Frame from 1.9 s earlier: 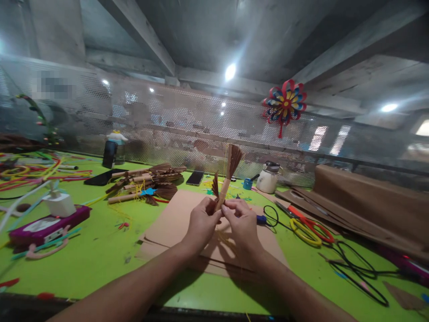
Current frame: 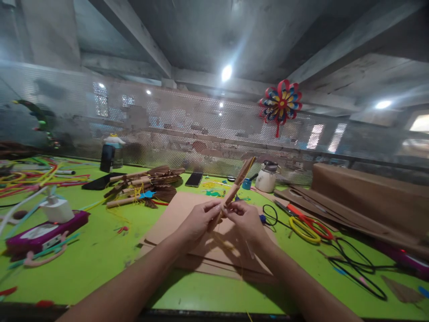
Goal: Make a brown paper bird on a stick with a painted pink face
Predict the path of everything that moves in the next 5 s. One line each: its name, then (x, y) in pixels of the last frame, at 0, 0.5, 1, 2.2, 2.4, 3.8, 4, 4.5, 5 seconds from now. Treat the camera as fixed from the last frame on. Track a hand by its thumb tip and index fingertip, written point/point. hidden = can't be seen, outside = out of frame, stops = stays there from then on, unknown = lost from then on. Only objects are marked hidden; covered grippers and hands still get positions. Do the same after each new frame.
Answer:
brown paper bird with yellow string: (231, 195) (229, 198) (226, 202) (210, 190) (211, 191) (221, 194) stops
blue hot glue gun: hidden hidden hidden (241, 212) (241, 211) (252, 201) stops
right hand: (222, 210)/(222, 210) (225, 210)/(227, 212) (224, 213)/(225, 211) (251, 218)/(246, 213) (248, 217)/(244, 213) (252, 207)/(251, 220) stops

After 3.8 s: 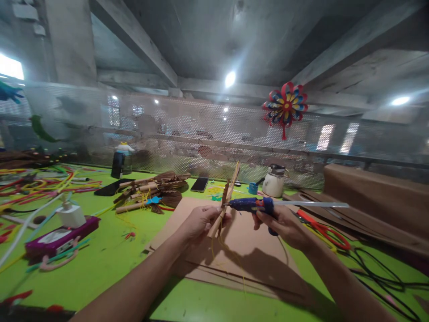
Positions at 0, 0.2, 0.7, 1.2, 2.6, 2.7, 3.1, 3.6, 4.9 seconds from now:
blue hot glue gun: (258, 207) (258, 207) (258, 207) (258, 208) (242, 220) stops
left hand: (224, 209)/(229, 214) (225, 210)/(229, 215) (225, 211)/(229, 215) (225, 211)/(229, 217) (220, 204)/(224, 206) (223, 205)/(225, 207) (227, 209)/(229, 213) (225, 209)/(226, 209) (219, 203)/(222, 207)
right hand: (259, 214)/(258, 227) (259, 214)/(258, 228) (259, 214)/(259, 227) (260, 214)/(260, 229) (252, 211)/(250, 208) (247, 202)/(246, 201) (228, 204)/(227, 202) (227, 215)/(218, 209) (225, 223)/(213, 206)

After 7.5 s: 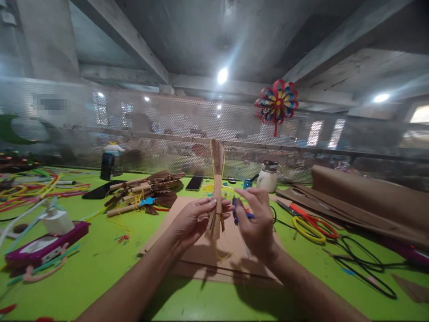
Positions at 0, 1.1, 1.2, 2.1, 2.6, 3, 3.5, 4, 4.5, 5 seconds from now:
brown paper bird with yellow string: (218, 191) (223, 194) (224, 195) (214, 189) (211, 190) (210, 189) (214, 196) (215, 194) (209, 193) (214, 190)
left hand: (219, 203)/(227, 201) (223, 206)/(225, 193) (225, 207)/(225, 193) (216, 200)/(217, 189) (210, 200)/(207, 183) (209, 198)/(213, 186) (210, 201)/(212, 186) (213, 201)/(209, 184) (204, 198)/(216, 186) (207, 194)/(216, 192)
right hand: (242, 203)/(236, 191) (227, 209)/(227, 204) (230, 206)/(231, 208) unknown

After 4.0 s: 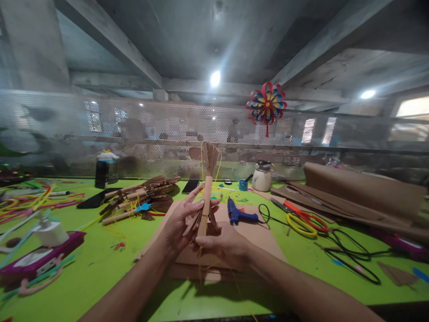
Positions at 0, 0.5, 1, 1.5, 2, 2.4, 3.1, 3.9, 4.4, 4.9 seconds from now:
brown paper bird with yellow string: (207, 197) (201, 196) (206, 193) (211, 189) (216, 187) (219, 185) (221, 185) (215, 187) (208, 188) (206, 191)
left hand: (205, 204)/(202, 188) (196, 201)/(208, 189) (199, 197)/(208, 195) (198, 200)/(196, 199) (199, 199)/(195, 203) (205, 203)/(203, 204) (207, 200)/(200, 220) unknown
right hand: (198, 245)/(194, 240) (200, 239)/(196, 236) (202, 232)/(201, 232) (205, 225)/(207, 229) (209, 216)/(214, 222) (212, 214)/(216, 219) (214, 212)/(218, 217) (210, 218)/(213, 221) (223, 198)/(222, 215) (225, 197)/(224, 203)

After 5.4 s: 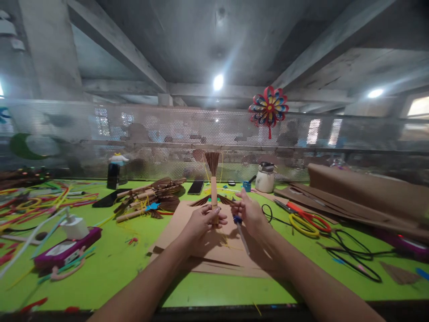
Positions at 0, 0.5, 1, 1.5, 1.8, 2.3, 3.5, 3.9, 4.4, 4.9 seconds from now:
brown paper bird with yellow string: (214, 191) (205, 189) (208, 189) (201, 190) (199, 187) (201, 189) (206, 191) (205, 187) (211, 185) (223, 188)
left hand: (222, 209)/(222, 211) (215, 203)/(214, 209) (218, 207)/(220, 206) (210, 201)/(214, 199) (210, 203)/(212, 200) (211, 202)/(214, 204) (214, 203)/(217, 205) (216, 203)/(217, 205) (220, 207)/(225, 206) (224, 205)/(228, 207)
right hand: (240, 190)/(235, 196) (221, 207)/(220, 216) (216, 216)/(213, 212) (214, 233)/(216, 235) (211, 247)/(217, 242) (211, 246)/(218, 247) (221, 222)/(224, 230) (222, 219)/(223, 223) (214, 217)/(210, 213) (217, 219)/(214, 218)

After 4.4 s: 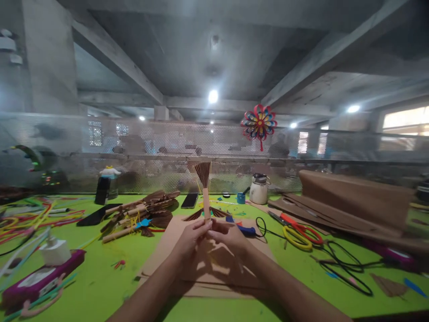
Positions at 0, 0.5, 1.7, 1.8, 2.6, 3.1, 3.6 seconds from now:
brown paper bird with yellow string: (206, 201) (218, 204) (214, 209) (215, 208) (209, 208) (207, 211) (203, 205)
left hand: (216, 225)/(220, 223) (220, 222)/(223, 224) (219, 219)/(221, 222) (219, 219)/(221, 222) (216, 221)/(218, 222) (214, 219)/(218, 220) (210, 215)/(213, 215)
right hand: (210, 235)/(205, 231) (212, 237)/(210, 236) (217, 252)/(219, 251) (219, 254)/(222, 253) (230, 227)/(230, 224) (222, 236)/(219, 232) (216, 247)/(222, 254)

